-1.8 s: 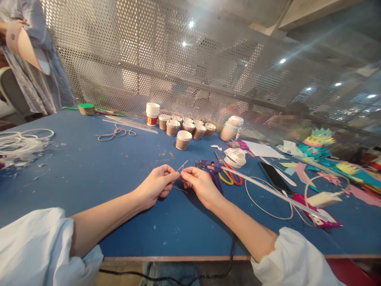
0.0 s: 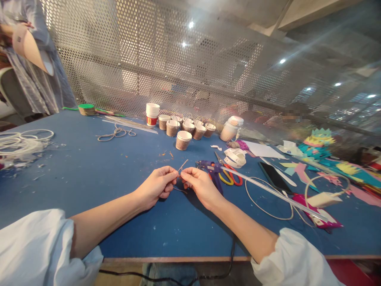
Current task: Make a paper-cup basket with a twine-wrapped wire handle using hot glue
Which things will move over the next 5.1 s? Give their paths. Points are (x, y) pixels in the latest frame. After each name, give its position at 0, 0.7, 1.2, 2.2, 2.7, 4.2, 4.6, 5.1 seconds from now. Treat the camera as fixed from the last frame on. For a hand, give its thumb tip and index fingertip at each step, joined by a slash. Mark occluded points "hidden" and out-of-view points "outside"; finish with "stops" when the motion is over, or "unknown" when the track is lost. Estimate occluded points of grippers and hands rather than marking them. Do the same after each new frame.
thin wire wrapped with twine: (181, 167) (181, 167) (182, 167) (181, 166) (181, 166) (183, 166) (185, 171) (189, 170)
left hand: (180, 172)/(175, 178) (181, 173)/(174, 178) (180, 171)/(175, 177) (179, 172)/(175, 177) (180, 172)/(175, 176) (183, 174)/(178, 176) (185, 180)/(181, 182) (189, 178)/(187, 181)
right hand: (180, 173)/(182, 177) (180, 173)/(181, 177) (181, 174)/(182, 176) (180, 175)/(182, 177) (180, 174)/(182, 177) (187, 167)/(186, 169) (187, 167)/(188, 172) (196, 162)/(196, 167)

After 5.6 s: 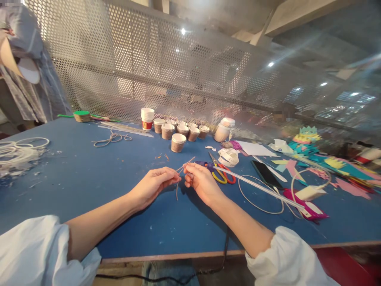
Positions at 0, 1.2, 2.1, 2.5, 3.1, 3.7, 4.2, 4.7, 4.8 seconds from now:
thin wire wrapped with twine: (182, 168) (182, 168) (175, 165) stops
purple hot glue gun: (207, 165) (207, 165) (204, 168) (200, 168) (193, 174) (197, 172) (198, 172) (194, 174) (193, 176)
left hand: (178, 172)/(179, 178) (175, 173)/(176, 177) (174, 169)/(172, 174) (170, 168)/(171, 172) stops
right hand: (186, 166)/(186, 167) (179, 171)/(180, 175) (202, 175)/(203, 174) (193, 174)/(194, 182) (188, 178)/(193, 190) (189, 176)/(196, 188) (190, 175)/(196, 186) (188, 178)/(195, 189) (188, 180)/(195, 191)

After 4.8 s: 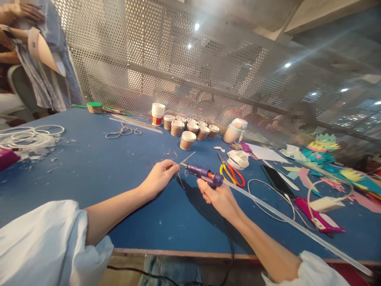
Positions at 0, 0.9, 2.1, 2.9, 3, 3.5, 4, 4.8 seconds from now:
purple hot glue gun: (206, 176) (212, 170) stops
right hand: (199, 178)/(205, 191) (202, 173)/(209, 183) (208, 169)/(208, 170) (185, 166)/(188, 165) (183, 163)/(186, 164) (185, 167)/(186, 169) stops

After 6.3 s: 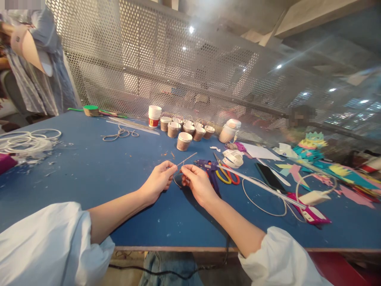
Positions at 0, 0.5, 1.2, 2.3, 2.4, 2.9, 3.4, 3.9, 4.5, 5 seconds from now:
thin wire wrapped with twine: (185, 160) (184, 161) (184, 160) (184, 161) (184, 160) (186, 162) (186, 160) (185, 158) (189, 164) (192, 166)
left hand: (181, 165)/(173, 171) (179, 166)/(172, 170) (178, 166)/(175, 172) (178, 169)/(173, 171) (178, 169)/(172, 171) (182, 166)/(174, 172) (180, 166)/(179, 171) (180, 164)/(178, 170) (182, 169)/(180, 175) (186, 179)/(183, 185)
right hand: (181, 167)/(183, 171) (181, 168)/(183, 171) (181, 168)/(182, 171) (180, 168)/(182, 171) (180, 168)/(182, 172) (180, 168)/(182, 172) (180, 169)/(182, 173) (177, 171)/(180, 177) (189, 162)/(189, 166) (196, 160)/(196, 165)

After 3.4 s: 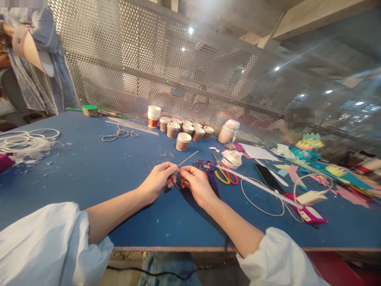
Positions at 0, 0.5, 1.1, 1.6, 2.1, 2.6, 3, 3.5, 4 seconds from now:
thin wire wrapped with twine: (185, 160) (184, 158) (188, 164) (191, 167) (191, 161) (191, 161) (185, 158) (182, 157) (180, 158)
left hand: (179, 166)/(178, 171) (179, 164)/(178, 170) (181, 169)/(179, 175) (185, 179)/(182, 185) (185, 174)/(184, 178) (179, 169)/(177, 174) (175, 167)/(175, 171) (172, 165)/(171, 169) (171, 165)/(170, 168)
right hand: (179, 169)/(181, 173) (176, 171)/(179, 177) (189, 162)/(188, 166) (195, 160)/(195, 165) (197, 160)/(193, 162) (188, 164)/(189, 169) (186, 166)/(187, 170) (211, 177)/(215, 180) (204, 169)/(203, 174)

